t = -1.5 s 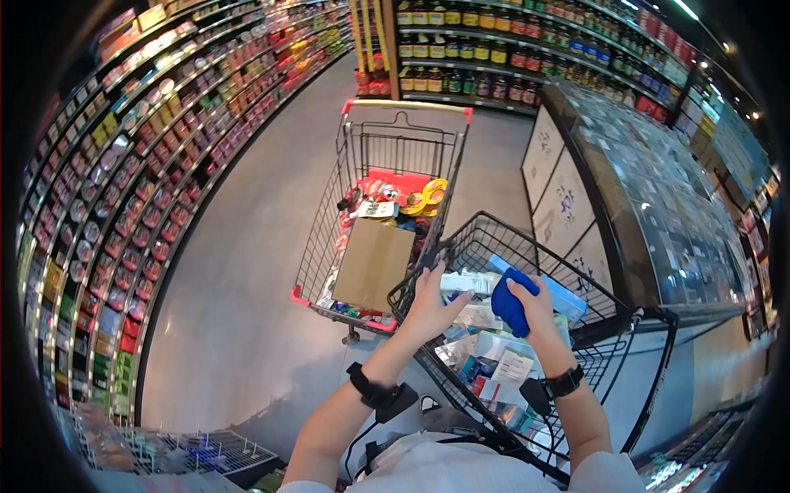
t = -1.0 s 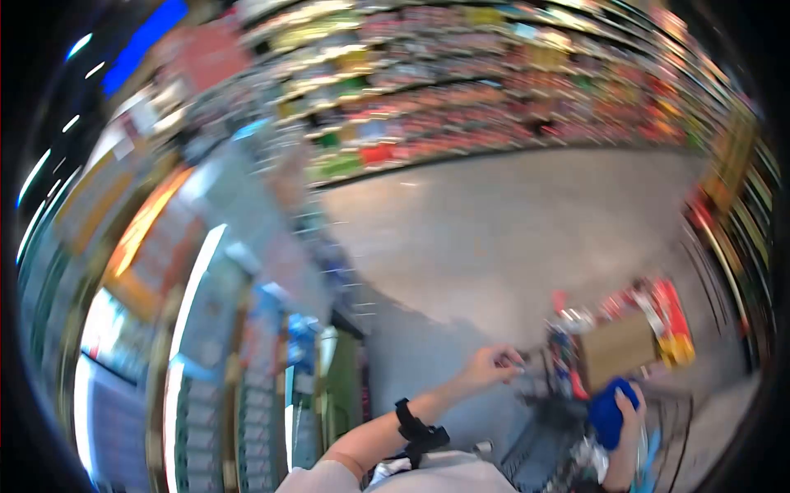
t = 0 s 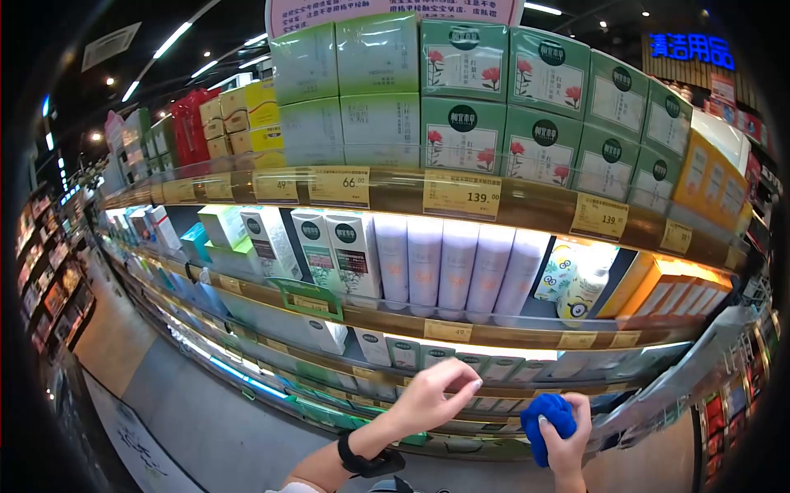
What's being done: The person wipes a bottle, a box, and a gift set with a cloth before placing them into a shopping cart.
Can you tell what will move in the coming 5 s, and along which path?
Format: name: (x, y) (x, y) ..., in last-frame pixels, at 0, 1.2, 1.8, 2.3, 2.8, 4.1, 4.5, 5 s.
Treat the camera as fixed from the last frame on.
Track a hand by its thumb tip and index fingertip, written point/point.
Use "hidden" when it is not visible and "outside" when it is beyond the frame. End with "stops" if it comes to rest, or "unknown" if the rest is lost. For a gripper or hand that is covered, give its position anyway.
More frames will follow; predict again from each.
blue cloth: (547, 425) (542, 314) (545, 319) (541, 316) (555, 413) (496, 427) (448, 476) (484, 426)
lavender spray bottle: (521, 275) (521, 275) (533, 263) (535, 267) (516, 409) (466, 448) (449, 430) (470, 451)
left hand: (477, 387)/(475, 383) (532, 276)/(525, 239) (529, 285)/(542, 265) (537, 292)/(532, 264) (531, 403)/(548, 359) (465, 418)/(487, 420) (426, 401)/(466, 415) (469, 429)/(489, 422)
right hand: (545, 415)/(561, 399) (528, 300)/(533, 256) (526, 312)/(535, 262) (523, 307)/(532, 262) (523, 425)/(531, 366) (495, 434)/(495, 420) (456, 486)/(450, 478) (488, 437)/(485, 426)

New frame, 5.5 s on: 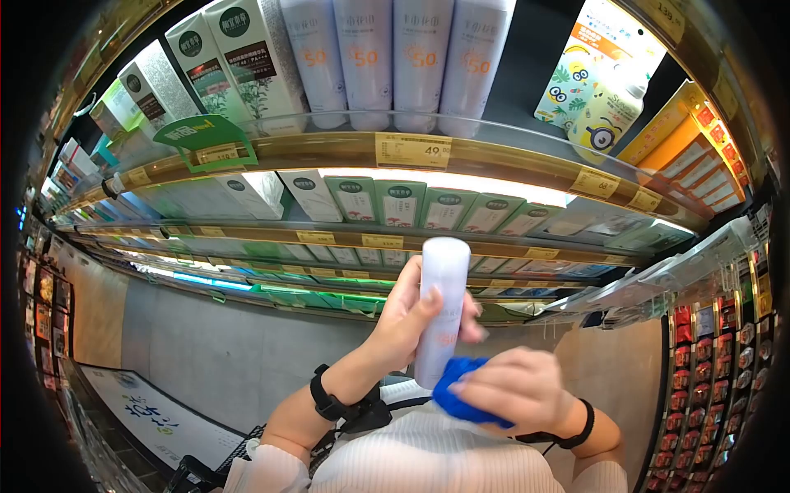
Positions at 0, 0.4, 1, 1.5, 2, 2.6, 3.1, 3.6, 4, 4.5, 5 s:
blue cloth: (467, 391) (486, 332) (492, 350) (454, 374) (479, 336) (477, 369) (431, 391) (504, 360) (474, 369) (497, 338) (472, 358)
lavender spray bottle: (439, 313) (453, 340) (444, 336) (435, 321) (457, 349) (428, 346) (412, 318) (447, 344) (418, 346) (383, 303) (386, 299)
left hand: (422, 286)/(459, 263) (437, 311)/(475, 286) (448, 309)/(462, 279) (402, 287)/(453, 284) (423, 297)/(477, 296) (427, 302)/(437, 298) (390, 271)/(402, 267) (468, 358)/(460, 327) (457, 359)/(458, 333) (354, 272)/(367, 258) (333, 239)/(348, 239)
right hand: (468, 406)/(462, 389) (484, 344)/(480, 331) (491, 362)/(491, 343) (458, 386)/(452, 380) (482, 345)/(476, 333) (467, 377)/(468, 361) (432, 398)/(431, 399) (488, 379)/(501, 357) (470, 380)/(469, 362) (487, 336)/(506, 315) (447, 375)/(469, 359)

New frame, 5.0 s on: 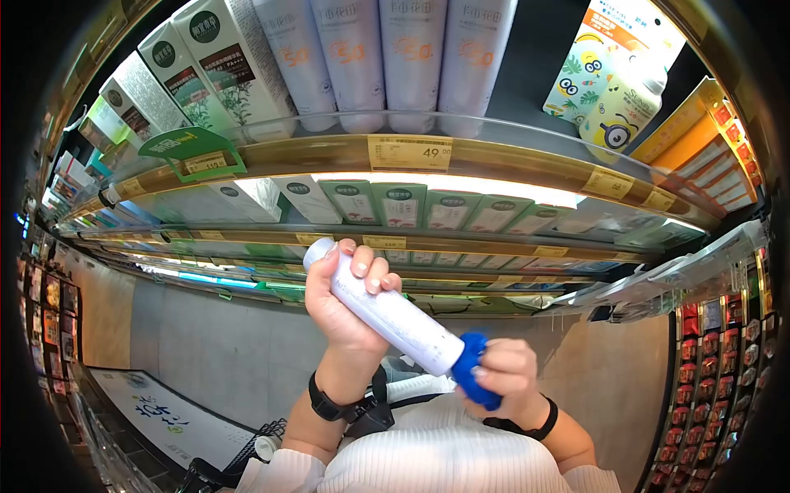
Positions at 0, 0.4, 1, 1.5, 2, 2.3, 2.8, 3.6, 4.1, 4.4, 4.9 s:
blue cloth: (475, 370) (487, 373) (443, 406) (312, 452) outside outside outside outside outside outside outside
lavender spray bottle: (385, 311) (404, 327) (352, 378) (345, 460) outside outside outside outside outside outside outside
left hand: (327, 250)/(344, 248) (346, 275)/(363, 273) (287, 362)/(321, 344) (306, 447)/(321, 418) outside outside outside outside outside outside outside
right hand: (450, 384)/(472, 372) (466, 378)/(483, 373) (427, 406)/(430, 389) (319, 455)/(298, 452) outside outside outside outside outside outside outside

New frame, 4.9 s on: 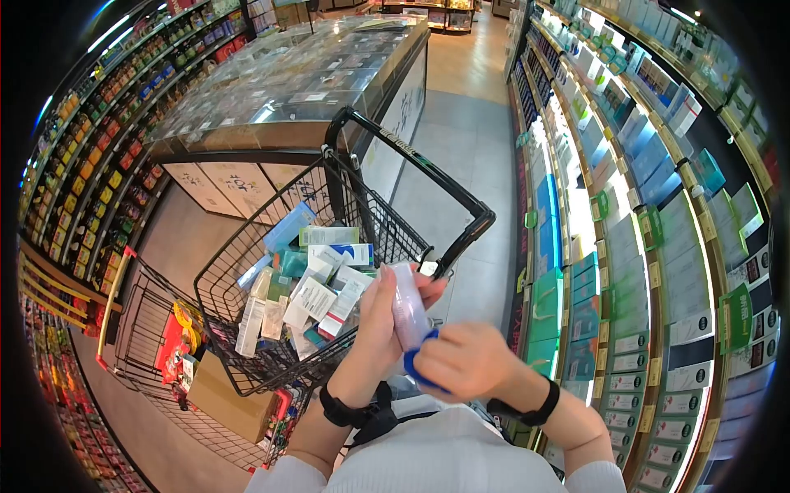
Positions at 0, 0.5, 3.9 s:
blue cloth: (423, 361) (451, 325) outside
right hand: (426, 370)/(426, 360) (427, 339)/(444, 308) outside

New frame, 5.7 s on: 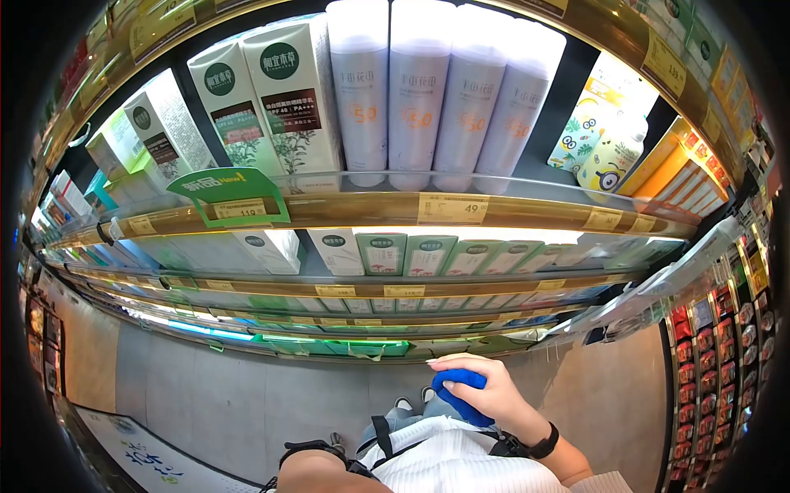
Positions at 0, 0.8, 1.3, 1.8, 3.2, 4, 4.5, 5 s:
blue cloth: hidden (485, 387) (492, 330) (445, 281) (495, 346) (458, 411) (450, 417) (461, 410)
green box with pink flowers: (427, 254) (427, 254) (427, 254) hidden (434, 321) (417, 385) (414, 397) (420, 403)

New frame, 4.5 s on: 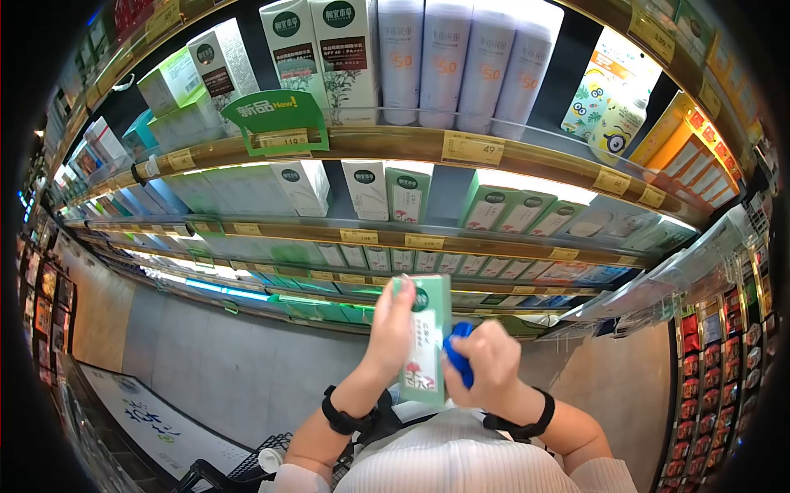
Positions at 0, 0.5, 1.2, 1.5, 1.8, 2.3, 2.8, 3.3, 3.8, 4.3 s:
blue cloth: (459, 352) (471, 346) (498, 321) (486, 332) (496, 329) (517, 331) (439, 377) (441, 363) (443, 300) (456, 358)
green box with pink flowers: (425, 339) (430, 341) (452, 342) (444, 333) (452, 326) (446, 343) (443, 338) (439, 331) (431, 340) (412, 317)
left hand: (410, 284)/(425, 290) (415, 295)/(426, 297) (455, 379)/(451, 311) (453, 373)/(443, 306) (460, 362)/(448, 298) (460, 339)/(453, 314) (428, 304)/(453, 308) (421, 295)/(448, 304) (422, 303)/(449, 313) (389, 284)/(435, 289)
right hand: (449, 355)/(458, 343) (437, 343)/(460, 297) (501, 283)/(505, 293) (478, 326)/(490, 330) (487, 323)/(499, 326) (526, 312)/(526, 308) (427, 386)/(443, 388) (428, 373)/(445, 377) (434, 314)/(449, 323) (449, 368)/(460, 370)

